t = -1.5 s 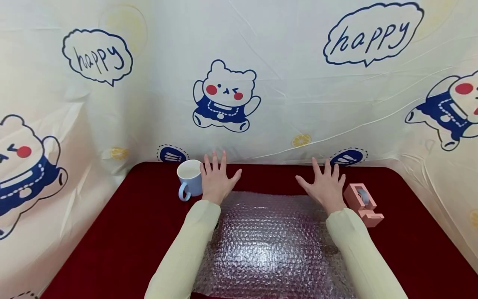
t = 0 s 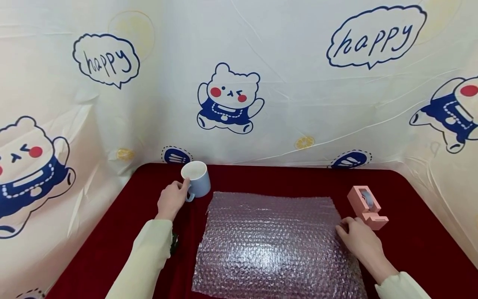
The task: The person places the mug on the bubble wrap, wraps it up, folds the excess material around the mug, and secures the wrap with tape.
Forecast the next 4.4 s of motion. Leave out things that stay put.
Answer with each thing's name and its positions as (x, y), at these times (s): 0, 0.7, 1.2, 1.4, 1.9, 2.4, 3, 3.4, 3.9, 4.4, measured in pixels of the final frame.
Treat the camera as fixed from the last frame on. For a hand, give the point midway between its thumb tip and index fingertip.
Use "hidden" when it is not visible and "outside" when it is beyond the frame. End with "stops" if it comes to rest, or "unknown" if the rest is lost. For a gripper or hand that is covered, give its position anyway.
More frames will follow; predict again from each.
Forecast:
light blue mug: (196, 179) (197, 178) (196, 177) (197, 173) (236, 185) (271, 218) (279, 226) stops
left hand: (177, 185) (183, 188) (180, 187) (181, 184) (212, 197) (241, 221) (248, 226) stops

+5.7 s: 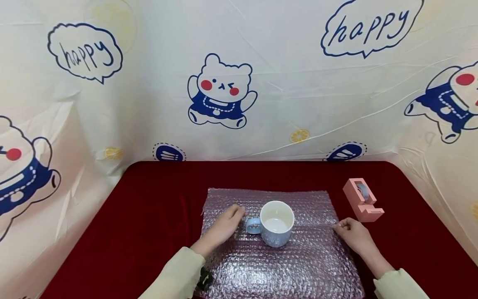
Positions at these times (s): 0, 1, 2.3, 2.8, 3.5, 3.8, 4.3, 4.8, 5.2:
left hand: (237, 212) (201, 224) (235, 208) (244, 210) (249, 215) (254, 218) (260, 219) (263, 218) (265, 218)
right hand: (331, 229) (331, 230) (296, 217) (285, 217) (287, 216) (284, 214) (279, 218) stops

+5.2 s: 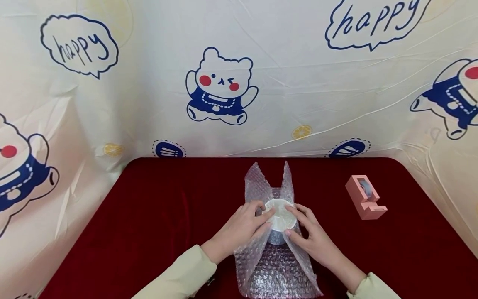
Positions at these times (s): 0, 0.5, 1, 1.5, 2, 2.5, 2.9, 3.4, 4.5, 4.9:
bubble wrap sheet: (276, 245) (275, 243) (274, 242) (274, 243) (274, 242) (272, 241) (271, 235) stops
left hand: (266, 216) (271, 221) (272, 221) (272, 221) stops
right hand: (278, 218) (276, 220) (276, 221) (281, 223) (276, 236) (271, 239) (260, 247) (271, 273) (276, 291) (276, 286)

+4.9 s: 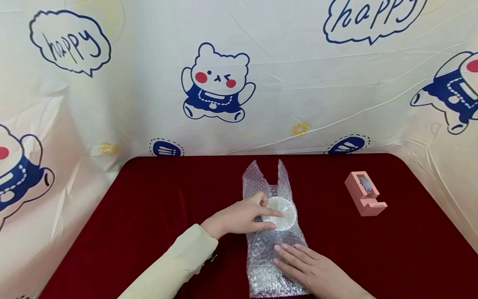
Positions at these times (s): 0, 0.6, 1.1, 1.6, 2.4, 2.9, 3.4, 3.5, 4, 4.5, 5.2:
left hand: (272, 223) (272, 224) (272, 225) (272, 225) (272, 226) (273, 226) (266, 223) (266, 224) (263, 221) (257, 218) (246, 253)
right hand: (276, 285) (276, 265) (274, 259) (275, 250) (278, 237) (274, 215) (269, 217) (269, 217) (267, 219) (265, 222) (264, 223)

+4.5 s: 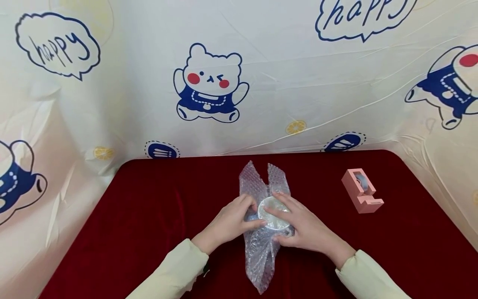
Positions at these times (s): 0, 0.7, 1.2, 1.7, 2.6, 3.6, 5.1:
bubble wrap sheet: (265, 230) (265, 228) (265, 229) (266, 226) (266, 213) stops
left hand: (254, 219) (243, 254) (250, 266) (250, 255) (253, 241) (257, 220) (259, 212)

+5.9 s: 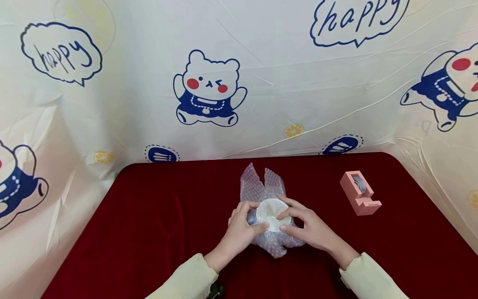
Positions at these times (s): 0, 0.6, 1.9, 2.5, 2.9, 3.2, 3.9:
left hand: (259, 215) (257, 216) (260, 224) (268, 225) (273, 227) stops
right hand: (271, 225) (272, 213) (272, 214) (273, 214) (273, 214) (273, 214) (275, 211)

